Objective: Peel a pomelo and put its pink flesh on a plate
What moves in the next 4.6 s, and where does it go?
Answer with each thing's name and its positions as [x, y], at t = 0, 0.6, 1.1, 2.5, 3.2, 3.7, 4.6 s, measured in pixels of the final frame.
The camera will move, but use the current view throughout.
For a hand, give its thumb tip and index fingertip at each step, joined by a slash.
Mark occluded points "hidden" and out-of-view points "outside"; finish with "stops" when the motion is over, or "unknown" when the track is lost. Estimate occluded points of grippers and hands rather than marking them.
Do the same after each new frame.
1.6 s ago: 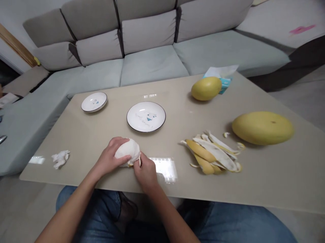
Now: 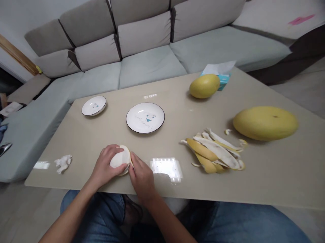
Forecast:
partly peeled pomelo: [120, 160] [120, 161] [120, 160] [121, 161] [115, 155] [117, 155] [118, 157]
curved pomelo peel strip: [129, 162] [133, 160] [132, 157] [132, 165] [122, 159] [128, 153] [128, 157]
left hand: [123, 162]/[123, 151] [123, 162]/[123, 151] [124, 161]/[123, 150] [124, 161]/[123, 151] [113, 146]/[115, 141] [118, 147]/[119, 142] [120, 151]/[121, 145]
right hand: [133, 164]/[129, 154] [134, 159]/[129, 155] [134, 154]/[130, 155] [136, 164]/[134, 169] [120, 170]/[128, 154] [129, 159]/[127, 149] [129, 161]/[128, 148]

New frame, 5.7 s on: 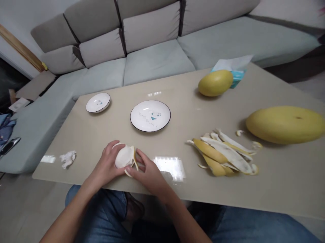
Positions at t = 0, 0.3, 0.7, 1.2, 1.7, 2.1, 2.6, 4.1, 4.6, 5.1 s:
curved pomelo peel strip: [135, 159] [134, 163] [135, 160] [139, 155] [138, 154] [137, 154] [142, 157] [216, 173] [233, 157] [203, 159]
left hand: [128, 166]/[125, 146] [127, 167]/[129, 149] [127, 166]/[128, 150] [125, 163]/[126, 149] [126, 168]/[128, 154] [125, 169]/[127, 156] [122, 172]/[125, 158] [127, 164]/[127, 149] [128, 161]/[127, 146] [129, 159]/[127, 145]
right hand: [129, 168]/[131, 148] [134, 161]/[131, 151] [137, 161]/[132, 155] [137, 153]/[133, 157] [136, 154]/[136, 160] [135, 154]/[131, 154] [139, 156]/[136, 161] [212, 160]/[206, 146] [242, 157]/[238, 141] [222, 160]/[214, 151]

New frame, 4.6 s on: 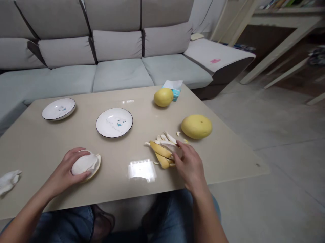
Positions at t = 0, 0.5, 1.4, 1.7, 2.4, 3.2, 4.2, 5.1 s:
partly peeled pomelo: [85, 165] [86, 164] [84, 162] [84, 162] [84, 161] [88, 162] [92, 162] [86, 164]
curved pomelo peel strip: [173, 152] [154, 157] stops
wide pomelo peel strip: hidden hidden hidden hidden [93, 161] [98, 161] [102, 163] [98, 166]
left hand: [89, 169]/[89, 154] [91, 167]/[89, 153] [87, 159]/[81, 149] [86, 159]/[81, 148] [83, 156]/[82, 148] [91, 160]/[88, 150] [94, 163]/[93, 151] [87, 164]/[87, 149]
right hand: [175, 151]/[173, 140] [162, 155]/[158, 149] [108, 163]/[100, 165] [100, 168]/[101, 170] [88, 167]/[92, 156] [97, 167]/[99, 163] [104, 166]/[103, 163] [100, 168]/[98, 164]

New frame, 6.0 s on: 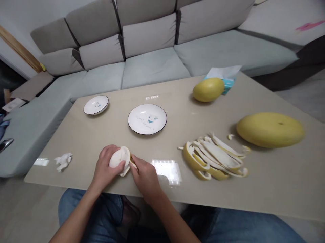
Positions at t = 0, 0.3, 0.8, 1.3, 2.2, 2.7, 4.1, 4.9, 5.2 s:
wide pomelo peel strip: [130, 161] [131, 162] [133, 162] [133, 162] [132, 164] [130, 163] [133, 162] [166, 156] [206, 143]
left hand: [122, 160]/[121, 150] [123, 159]/[121, 149] [124, 160]/[123, 150] [123, 162]/[123, 152] [121, 168]/[118, 152] [123, 167]/[119, 153] [123, 172]/[121, 155] [123, 169]/[123, 155] [127, 163]/[125, 152]
right hand: [133, 163]/[128, 155] [133, 161]/[130, 157] [135, 160]/[130, 158] [135, 160]/[129, 158] [134, 166]/[129, 162] [133, 169]/[131, 160] [134, 162]/[129, 156] [167, 154]/[162, 149] [210, 148]/[205, 139]

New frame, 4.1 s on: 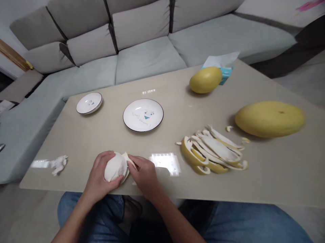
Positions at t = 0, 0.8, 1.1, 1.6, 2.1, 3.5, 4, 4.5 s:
partly peeled pomelo: [116, 168] [116, 168] [119, 166] [118, 165] stops
wide pomelo peel strip: [130, 161] [163, 153] [203, 137] [219, 142] [227, 146] stops
left hand: [119, 173]/[116, 156] [119, 170]/[118, 156] [123, 164]/[120, 152] [123, 160]/[120, 150] [121, 155]/[117, 146] [120, 157]/[117, 147] [119, 159]/[116, 148] [120, 162]/[118, 151]
right hand: [130, 161]/[125, 156] [164, 151]/[159, 147] [207, 142]/[202, 133] [225, 152]/[220, 140] [199, 152]/[188, 143] [133, 165]/[130, 162] [133, 164]/[127, 159] [135, 161]/[128, 159]

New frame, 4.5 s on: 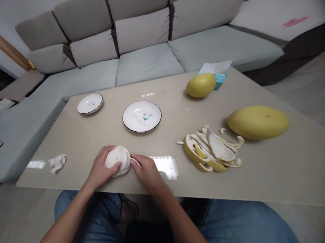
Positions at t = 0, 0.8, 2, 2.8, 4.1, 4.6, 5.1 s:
partly peeled pomelo: [118, 161] [118, 163] [119, 162] [117, 164] [115, 169] [115, 168] [115, 165]
curved pomelo peel strip: [134, 161] [131, 161] [131, 161] [132, 157] hidden [197, 141] [197, 141]
left hand: [119, 160]/[117, 149] [120, 168]/[120, 150] [122, 163]/[120, 150] [120, 168]/[120, 153] [117, 176]/[118, 159] [115, 176]/[117, 155] [118, 169]/[120, 153]
right hand: [133, 160]/[127, 157] [134, 166]/[131, 169] [132, 166]/[129, 156] [132, 160]/[127, 153] [173, 139]/[169, 131] [129, 163]/[131, 164] [128, 171]/[129, 173]

